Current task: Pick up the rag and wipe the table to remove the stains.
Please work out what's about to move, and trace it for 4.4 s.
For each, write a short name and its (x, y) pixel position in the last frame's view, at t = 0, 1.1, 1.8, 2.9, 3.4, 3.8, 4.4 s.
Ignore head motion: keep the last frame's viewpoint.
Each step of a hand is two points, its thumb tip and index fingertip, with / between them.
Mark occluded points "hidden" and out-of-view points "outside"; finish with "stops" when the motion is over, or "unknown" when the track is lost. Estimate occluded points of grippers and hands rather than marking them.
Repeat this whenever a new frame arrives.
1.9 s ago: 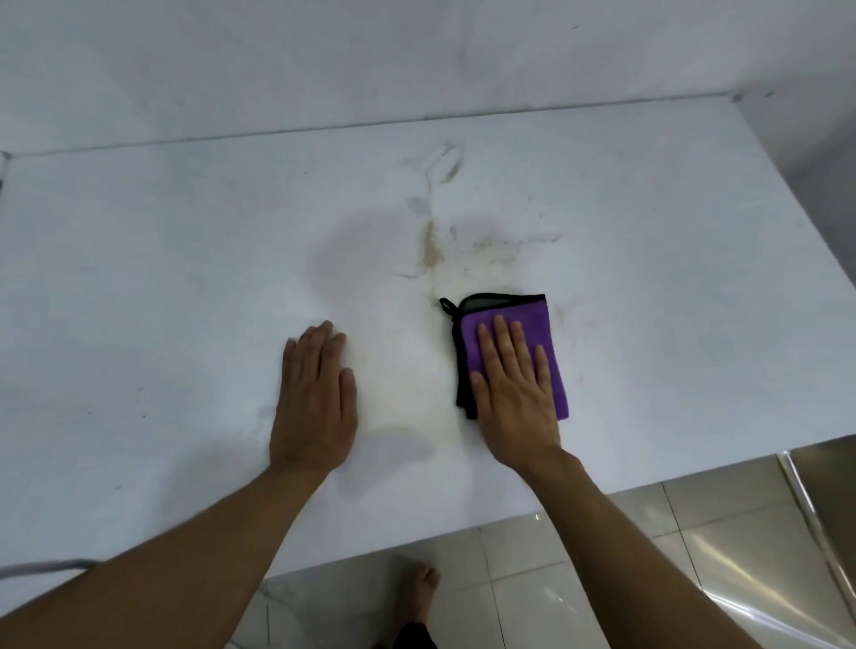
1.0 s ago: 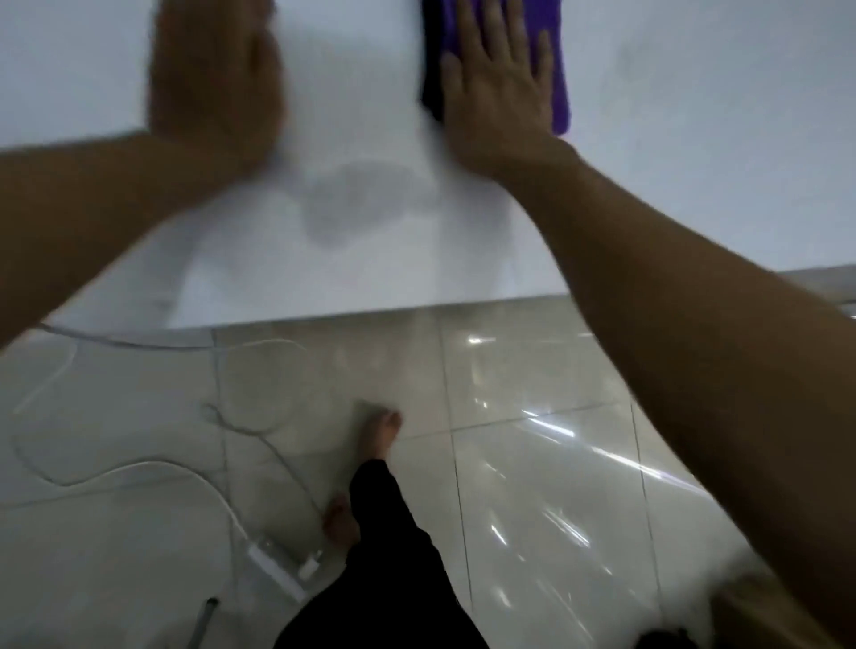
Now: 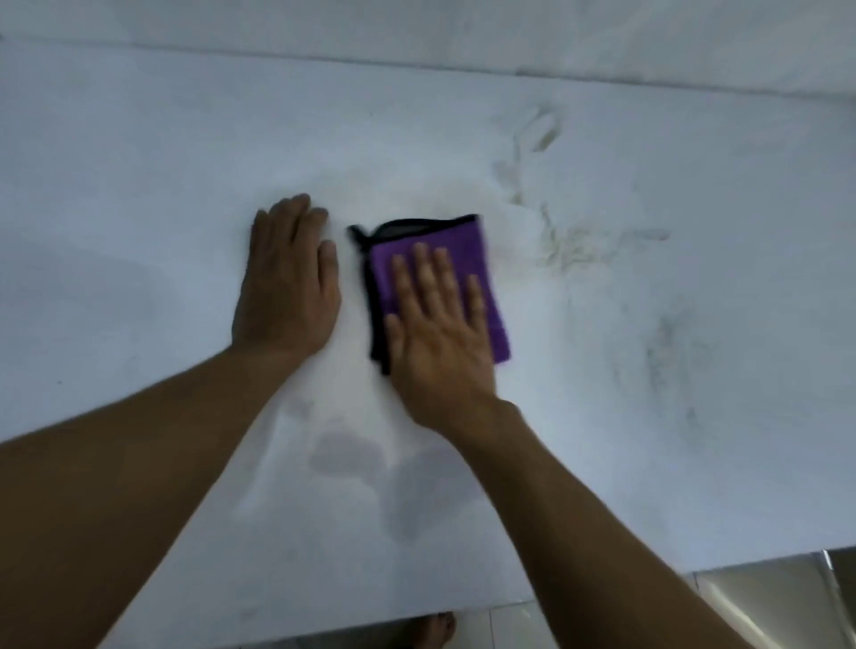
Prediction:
purple rag with black trim: (436, 290) (428, 165) (534, 118) (180, 50) (72, 220) (259, 179) (286, 182)
left hand: (320, 244)/(315, 215) (361, 149)/(362, 117) (356, 129)/(353, 97) (142, 48)/(160, 79) (125, 209)/(74, 165) (292, 174)/(275, 143) (330, 178)/(296, 135)
right hand: (396, 315)/(406, 260) (389, 181)/(396, 139) (506, 122)/(511, 96) (174, 23)/(174, 19) (241, 259)/(251, 212) (389, 239)/(428, 203) (410, 239)/(445, 200)

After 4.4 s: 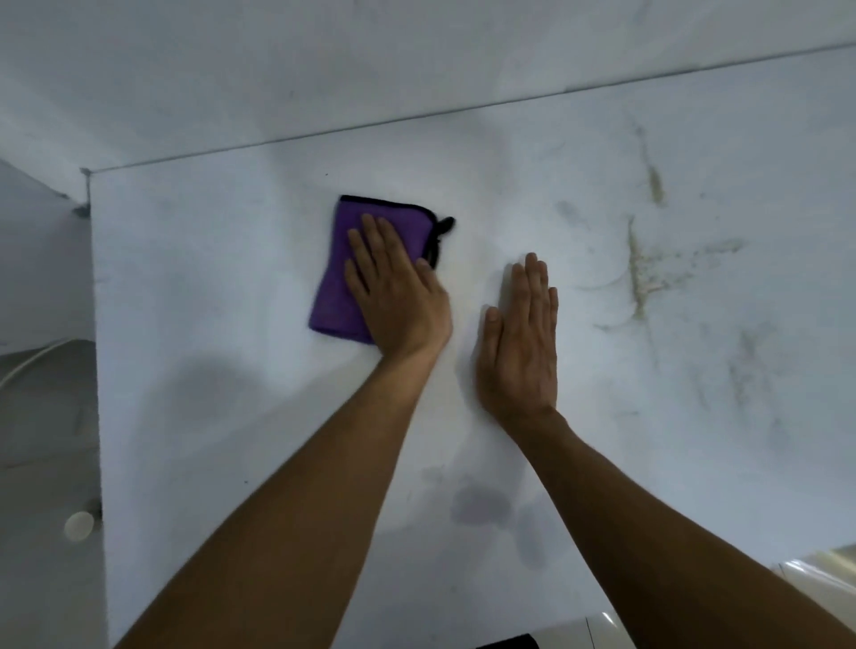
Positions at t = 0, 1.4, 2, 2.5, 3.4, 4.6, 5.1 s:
purple rag with black trim: (374, 268) (647, 265) (651, 543) (719, 444) (641, 543) (657, 385) (623, 314)
left hand: (413, 257)/(375, 220) (640, 233)/(632, 232) (578, 481)/(597, 506) (577, 507)/(554, 452) (455, 555)/(442, 527) (480, 458)/(486, 438) (484, 322)/(472, 297)
right hand: (500, 307)/(527, 265) (728, 377)/(724, 335) (604, 527)/(596, 479) (705, 458)/(692, 419) (633, 559)/(630, 510) (655, 387)/(638, 354) (621, 333)/(609, 296)

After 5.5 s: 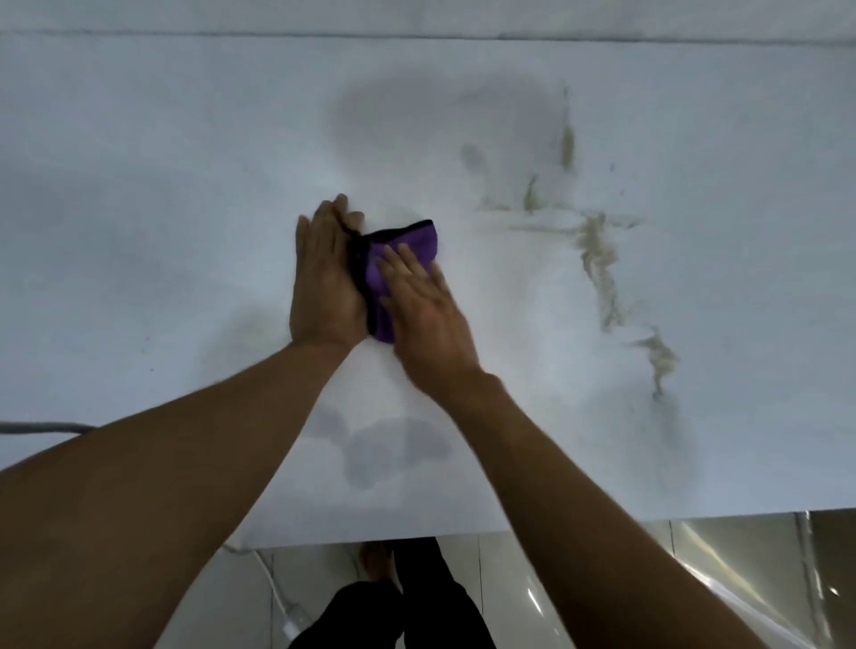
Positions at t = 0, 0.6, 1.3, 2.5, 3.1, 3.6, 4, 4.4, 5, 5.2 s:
purple rag with black trim: (397, 277) (406, 234) (528, 189) (603, 85) (537, 82) (592, 77) (638, 165) (559, 209) (625, 261) (608, 267)
left hand: (359, 261)/(348, 214) (355, 249)/(340, 203) (360, 242)/(346, 198) (396, 135)/(385, 92) (467, 111)/(463, 69) (476, 106)/(473, 65) (471, 106)/(477, 79) (465, 208)/(464, 169) (482, 221)/(478, 177) (472, 239)/(471, 197)
right hand: (395, 297)/(386, 255) (392, 257)/(388, 207) (508, 203)/(512, 160) (576, 99)/(602, 71) (506, 92)/(528, 45) (568, 97)/(595, 57) (613, 169)/(641, 137) (533, 227)/(546, 187) (610, 291)/(615, 240) (576, 281)/(605, 238)

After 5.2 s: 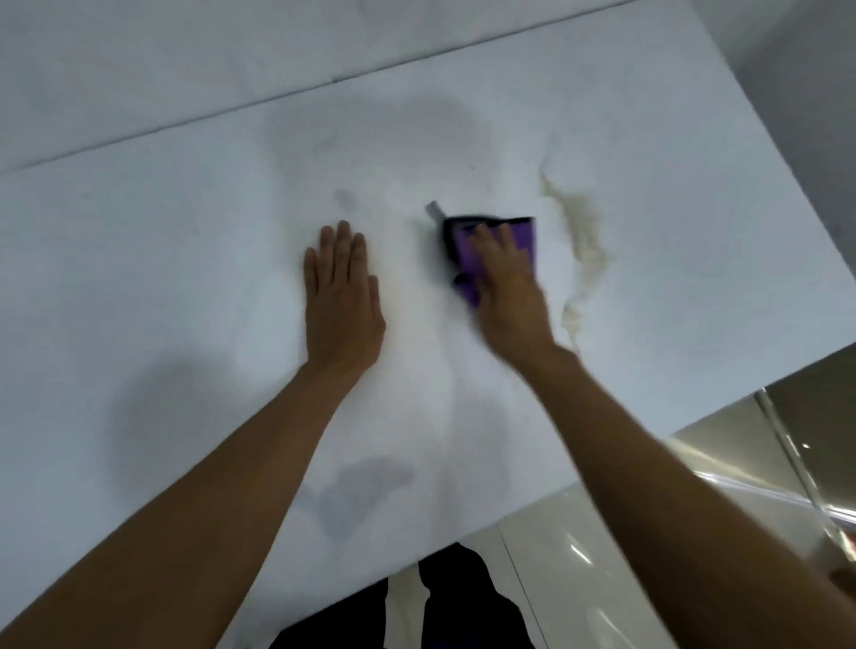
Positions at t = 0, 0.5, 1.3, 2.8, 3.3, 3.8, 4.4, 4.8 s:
purple rag with black trim: (491, 260) (546, 302) (551, 444) (697, 294) (614, 379) (585, 271) (661, 227) (584, 251)
left hand: (364, 275)/(349, 237) (443, 423)/(422, 382) (435, 429)/(419, 390) (705, 311)/(696, 267) (638, 379)/(591, 373) (592, 262)/(557, 245) (474, 271)/(450, 229) (467, 268)/(448, 232)
right hand: (468, 281)/(479, 235) (536, 328)/(536, 282) (569, 473)/(537, 445) (805, 295)/(833, 249) (744, 337)/(750, 282) (644, 292)/(644, 244) (647, 238)/(634, 214) (570, 273)/(555, 239)

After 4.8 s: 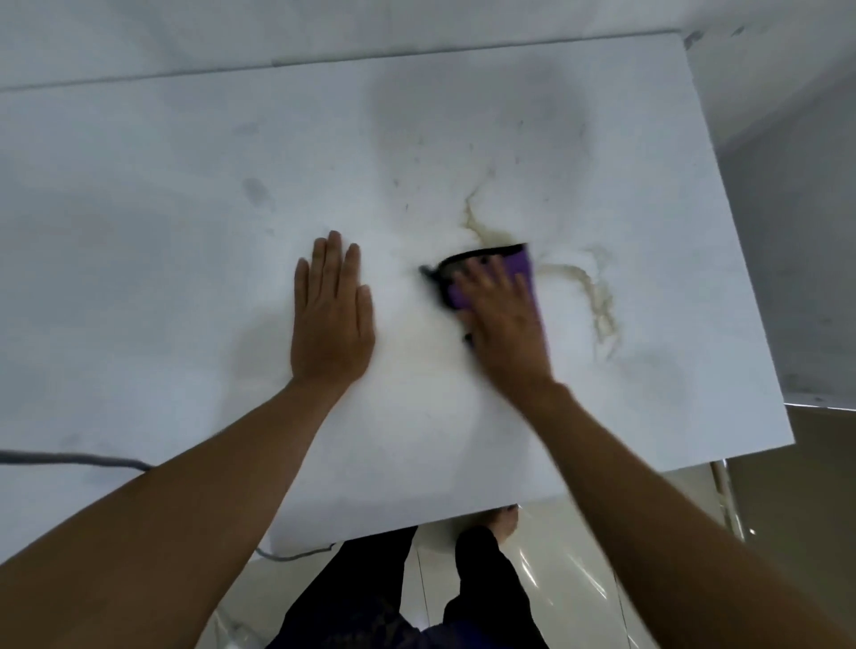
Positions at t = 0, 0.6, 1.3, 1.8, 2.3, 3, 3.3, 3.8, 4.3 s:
purple rag with black trim: (490, 294) (282, 410) (333, 304) (409, 259) (459, 166) (608, 123) (626, 94) (562, 122) (597, 176)
left hand: (357, 287)/(348, 246) (142, 380)/(141, 371) (211, 336)/(219, 334) (446, 254)/(389, 218) (468, 169)/(450, 140) (616, 122)/(620, 109) (637, 95)/(646, 68) (572, 126)/(585, 113) (611, 193)/(616, 170)
right hand: (471, 314)/(462, 276) (246, 452)/(227, 403) (311, 321)/(306, 281) (593, 224)/(617, 185) (654, 174)/(672, 136) (676, 167)/(687, 128) (679, 180)/(695, 133) (720, 230)/(738, 196) (704, 231)/(735, 197)

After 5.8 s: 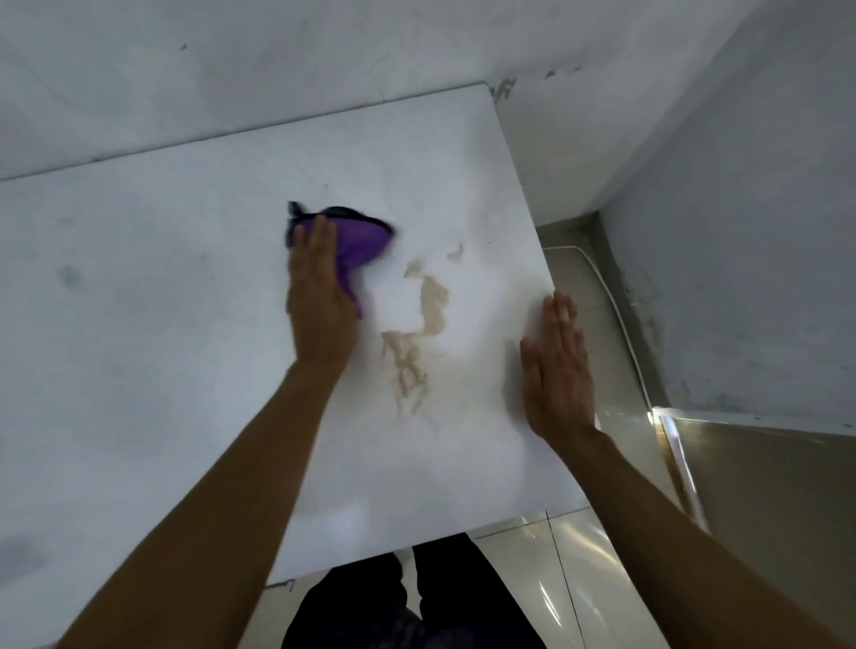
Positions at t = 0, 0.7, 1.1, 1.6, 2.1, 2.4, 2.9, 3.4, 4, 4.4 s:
purple rag with black trim: (337, 252) (220, 387) (363, 467) (338, 486) (457, 491) (528, 417) (361, 491) (405, 395) (445, 372) (485, 375)
left hand: (332, 270)/(324, 232) (227, 415)/(209, 370) (381, 479)/(372, 443) (367, 497)/(347, 463) (323, 515)/(358, 497) (349, 469)/(355, 450) (255, 467)/(237, 436) (274, 459)/(254, 429) (333, 366)/(328, 345) (374, 361)/(368, 341)
right hand: (531, 338)/(558, 298) (544, 427)/(582, 385) (516, 474)/(545, 416) (538, 506)/(557, 450) (420, 529)/(417, 462) (538, 443)/(512, 410) (358, 534)/(331, 484) (402, 419)/(392, 380) (455, 403)/(435, 367) (492, 409)/(476, 363)

